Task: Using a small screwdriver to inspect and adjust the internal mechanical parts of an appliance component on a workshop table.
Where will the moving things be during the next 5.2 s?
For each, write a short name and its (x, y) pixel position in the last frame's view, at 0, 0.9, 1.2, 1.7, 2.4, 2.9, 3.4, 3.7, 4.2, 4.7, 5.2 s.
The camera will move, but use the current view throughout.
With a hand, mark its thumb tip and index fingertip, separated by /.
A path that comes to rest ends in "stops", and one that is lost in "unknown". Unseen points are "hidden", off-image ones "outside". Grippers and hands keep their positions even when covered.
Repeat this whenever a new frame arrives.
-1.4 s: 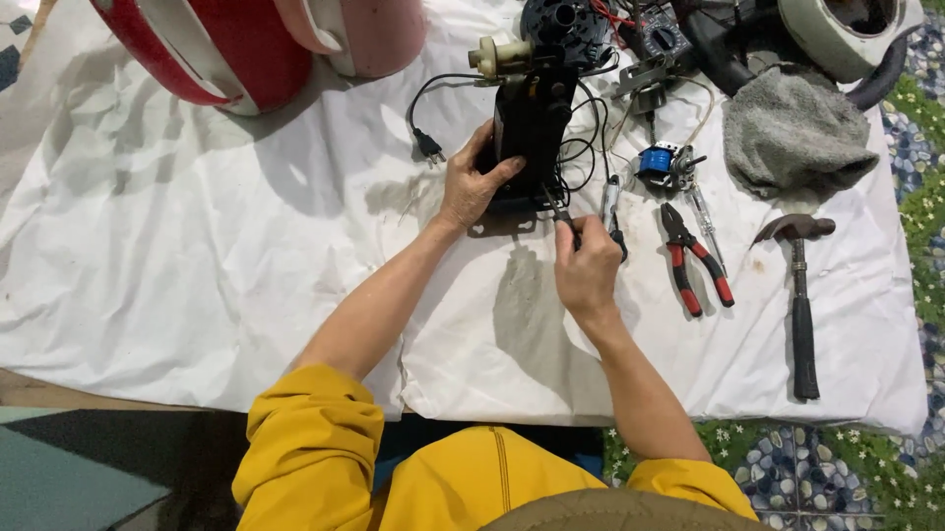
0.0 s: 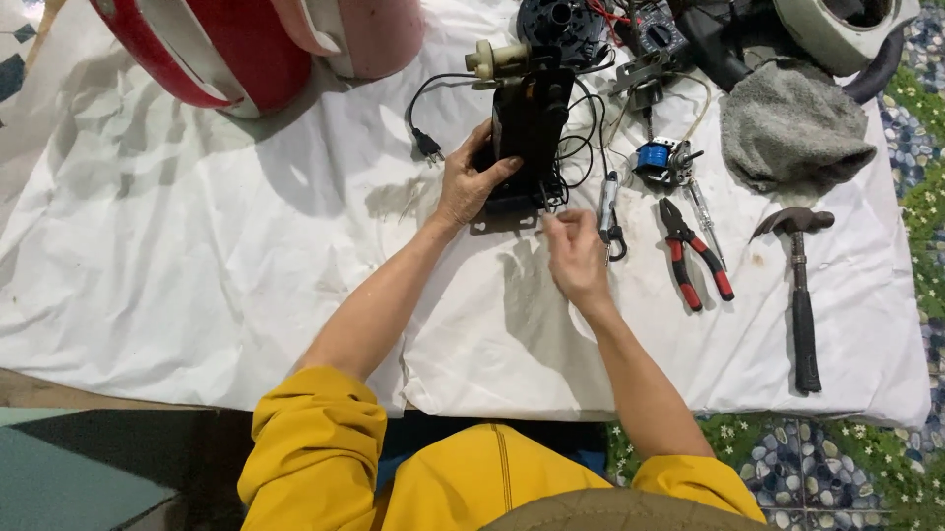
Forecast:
small black-handled screwdriver: (554, 217) (529, 219) (529, 221) (528, 218) (528, 220) (521, 217) (520, 227) (519, 224) (520, 242) (519, 233) (562, 213)
right hand: (549, 213)/(559, 219) (528, 231)/(536, 217) (527, 227)/(533, 215) (526, 229)/(534, 214) (524, 229)/(537, 212) (526, 216)/(537, 220) (524, 225)/(529, 220) (515, 224)/(532, 221) (520, 228)/(516, 231) (516, 233)/(520, 232) (559, 223)/(572, 204)

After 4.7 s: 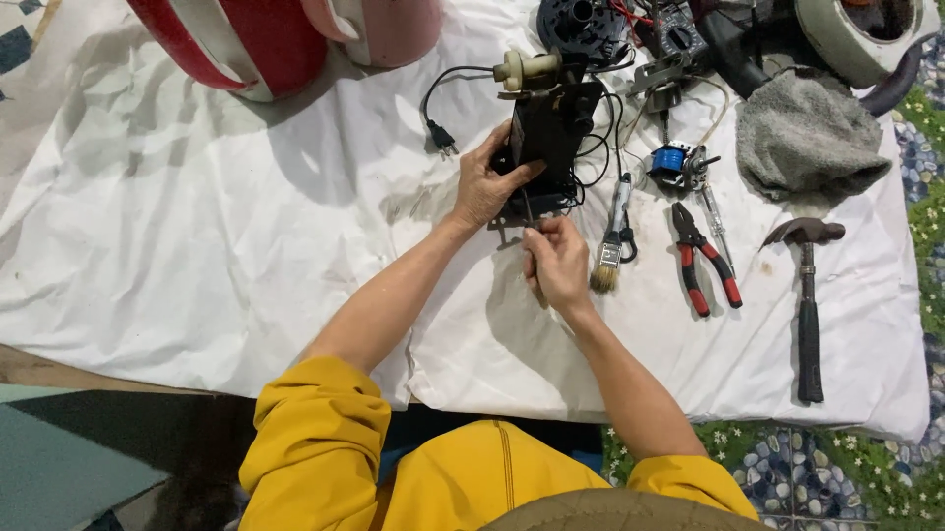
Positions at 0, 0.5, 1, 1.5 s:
small black-handled screwdriver: (532, 230) (576, 211) stops
right hand: (529, 229)/(533, 229) (573, 221)/(587, 203) stops

